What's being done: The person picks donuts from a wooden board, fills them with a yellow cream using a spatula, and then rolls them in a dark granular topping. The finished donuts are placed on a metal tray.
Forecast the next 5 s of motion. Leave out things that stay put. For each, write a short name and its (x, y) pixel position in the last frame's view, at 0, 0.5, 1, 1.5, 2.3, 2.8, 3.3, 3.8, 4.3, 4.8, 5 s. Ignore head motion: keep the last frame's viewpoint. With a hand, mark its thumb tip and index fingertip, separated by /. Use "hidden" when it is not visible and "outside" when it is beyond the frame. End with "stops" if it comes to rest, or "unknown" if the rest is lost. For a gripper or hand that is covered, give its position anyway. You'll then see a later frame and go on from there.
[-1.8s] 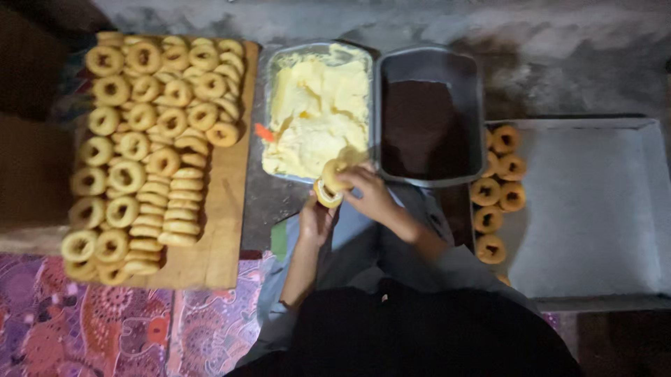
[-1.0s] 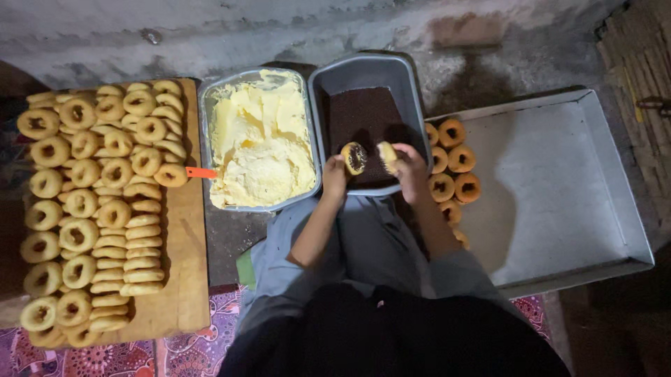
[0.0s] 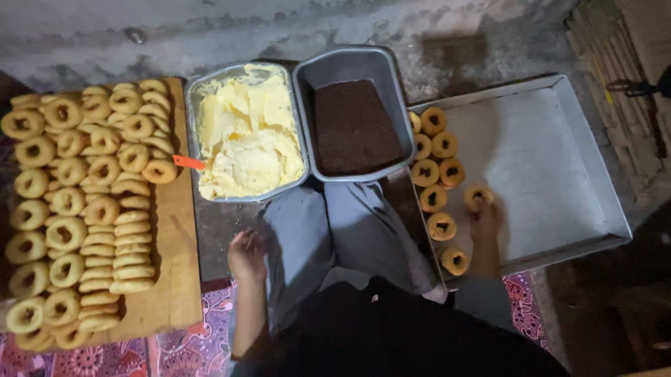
golden ring donut: (479, 198) (450, 200) (456, 200) stops
golden ring donut: (132, 286) (132, 286) (140, 297) (252, 249) (255, 226) (259, 228) (264, 233) (278, 225) (340, 168) (345, 148) (348, 149)
golden ring donut: (133, 272) (133, 272) (141, 291) (272, 218) (245, 197) (256, 183) (253, 228) (287, 204) (363, 152) (365, 134) (354, 140)
left hand: (237, 237)/(240, 237) (163, 295)/(154, 301) (139, 293)/(123, 312) (233, 245)/(241, 237) (229, 228)/(250, 216) (232, 231)/(254, 216) (244, 232)/(260, 220) (260, 225)/(272, 212) (338, 167)/(338, 165) (335, 154)/(346, 147) (341, 152)/(350, 143)
right hand: (481, 191)/(481, 187) (457, 187)/(470, 186) (317, 180)/(315, 162) (271, 228)/(272, 210) (259, 213)/(243, 205) (261, 199)/(250, 194) (272, 234)/(257, 224) (298, 220)/(282, 211) (368, 152)/(365, 143) (374, 148)/(369, 136) (361, 152)/(362, 132)

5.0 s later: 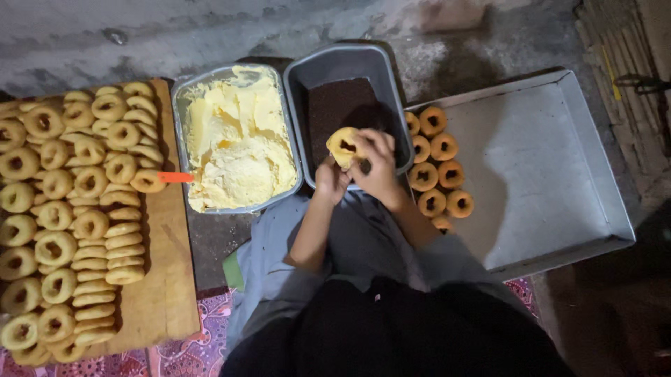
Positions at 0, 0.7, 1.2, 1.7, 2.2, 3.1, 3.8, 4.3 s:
golden ring donut: (347, 145) (485, 228) (456, 228) (466, 232) stops
golden ring donut: (125, 275) (125, 275) (125, 275) (122, 287) (248, 254) (239, 231) (236, 229) (247, 233)
golden ring donut: (125, 263) (125, 263) (125, 263) (126, 278) (263, 226) (234, 212) (240, 204) (253, 224)
left hand: (335, 152)/(345, 144) (218, 239)/(215, 235) (156, 301)/(147, 303) (111, 275)/(110, 295) (243, 253)/(234, 248) (221, 234)/(234, 218) (215, 237)/(229, 219) (226, 233)/(243, 220)
right hand: (355, 157)/(356, 137) (492, 226)/(493, 217) (460, 221)/(482, 214) (395, 198)/(406, 187) (260, 224)/(259, 216) (238, 224)/(228, 214) (240, 218)/(229, 210) (260, 238)/(248, 230)

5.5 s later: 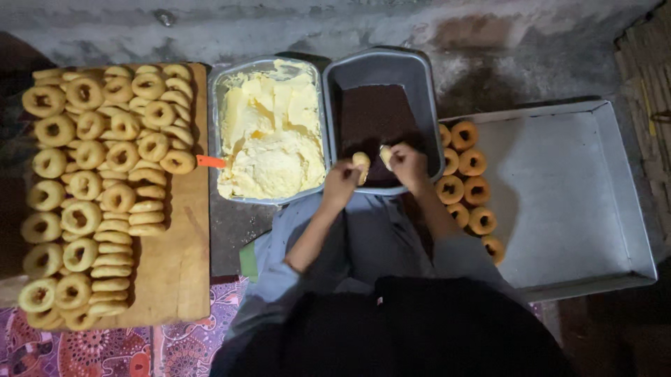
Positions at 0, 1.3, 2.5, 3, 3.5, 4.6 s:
golden ring donut: (360, 167) (404, 115) hidden hidden hidden hidden
golden ring donut: (388, 157) (398, 120) (498, 277) (481, 285) stops
golden ring donut: (146, 230) (146, 230) (146, 230) (132, 226) (224, 237) (259, 231)
golden ring donut: (146, 218) (146, 218) (146, 218) (133, 214) (226, 232) (277, 175)
left hand: (358, 168)/(354, 166) (321, 197)/(330, 192) (270, 233)/(277, 230) (144, 215)/(105, 228) (229, 243)/(205, 244) (230, 235)/(255, 221)
right hand: (392, 155)/(392, 150) (395, 124)/(412, 105) (494, 258)/(492, 254) (479, 224)/(488, 219) (296, 240)/(292, 224) (278, 191)/(268, 183)

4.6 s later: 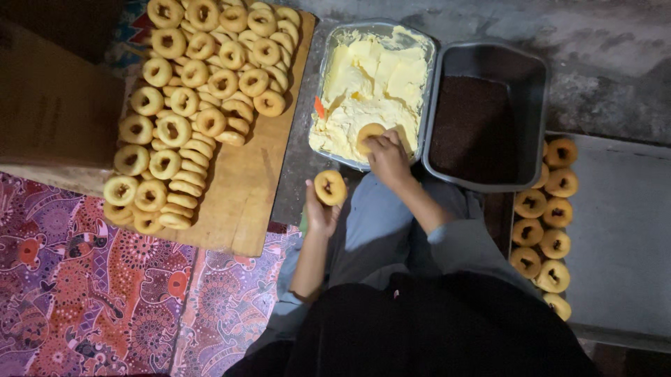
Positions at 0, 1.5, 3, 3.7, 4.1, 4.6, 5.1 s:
golden ring donut: (330, 187) (398, 186) hidden hidden hidden hidden hidden
golden ring donut: (371, 138) (409, 161) (618, 184) (580, 153) stops
golden ring donut: (151, 195) (151, 195) (151, 195) (151, 195) (151, 195) (141, 195) (126, 197)
left hand: (307, 183)/(333, 177) (380, 178)/(394, 178) (382, 167)/(383, 156) (258, 238)/(254, 240) (204, 201)/(163, 222) (138, 197)/(127, 212) (129, 190)/(98, 211)
right hand: (370, 154)/(364, 143) (411, 176)/(413, 165) (611, 187)/(608, 193) (585, 163)/(608, 169) (514, 196)/(526, 194) (463, 190)/(469, 182) (460, 189)/(463, 182)

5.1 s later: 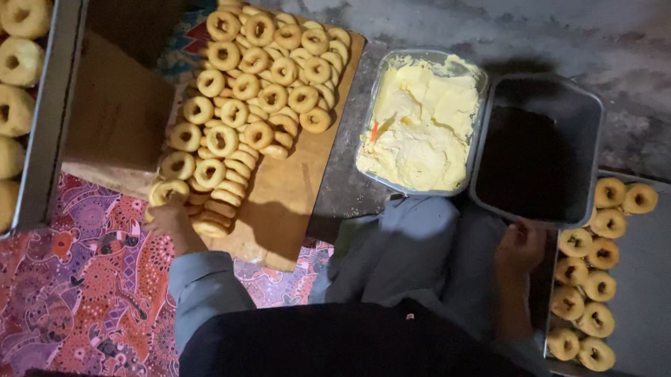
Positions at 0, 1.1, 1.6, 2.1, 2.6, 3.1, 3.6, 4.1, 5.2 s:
pale ring donut: (168, 193) (387, 218) (422, 168) (417, 172) (415, 214) (476, 223) (513, 211) (546, 231) (411, 179)
golden ring donut: (171, 199) (368, 218) (371, 211) (377, 204) (396, 208) (459, 215) (448, 219) (463, 225) (369, 220)
left hand: (175, 193)/(144, 211) (355, 205)/(377, 205) (351, 204)/(370, 201) (360, 200)/(376, 194) (385, 203)/(403, 199) (458, 233)/(455, 229) (434, 222)/(448, 217) (447, 228)/(469, 216) (357, 219)/(369, 212)
right hand: (514, 226)/(519, 219) (390, 244)/(388, 231) (416, 189)/(410, 182) (411, 191)/(407, 184) (425, 232)/(421, 219) (492, 224)/(482, 215) (502, 231)/(521, 211) (552, 264)/(577, 237) (412, 198)/(405, 188)

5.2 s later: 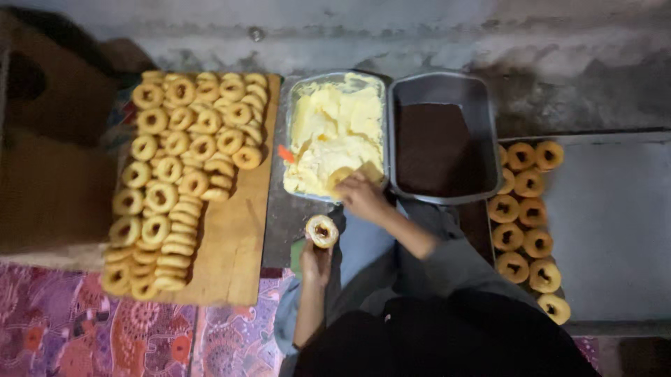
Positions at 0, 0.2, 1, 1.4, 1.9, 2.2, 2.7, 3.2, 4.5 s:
pale ring donut: (342, 183) (359, 194) (461, 159) (447, 151) (575, 188) (558, 186) (546, 183) stops
golden ring donut: (322, 231) (349, 213) (423, 140) (447, 156) hidden hidden hidden hidden hidden
left hand: (307, 232)/(318, 224) (336, 216)/(345, 207) (416, 140)/(422, 140) (439, 153)/(448, 150) (338, 184)/(331, 173) (255, 259)/(254, 261) (235, 275)/(246, 269) (222, 278)/(225, 277) (220, 287)/(216, 297)
right hand: (345, 200)/(336, 192) (372, 206)/(367, 196) (472, 166)/(472, 155) (466, 154)/(477, 139) (583, 185)/(580, 188) (572, 172)/(573, 173) (601, 152)/(607, 154) (454, 176)/(464, 161) (395, 206)/(400, 173)

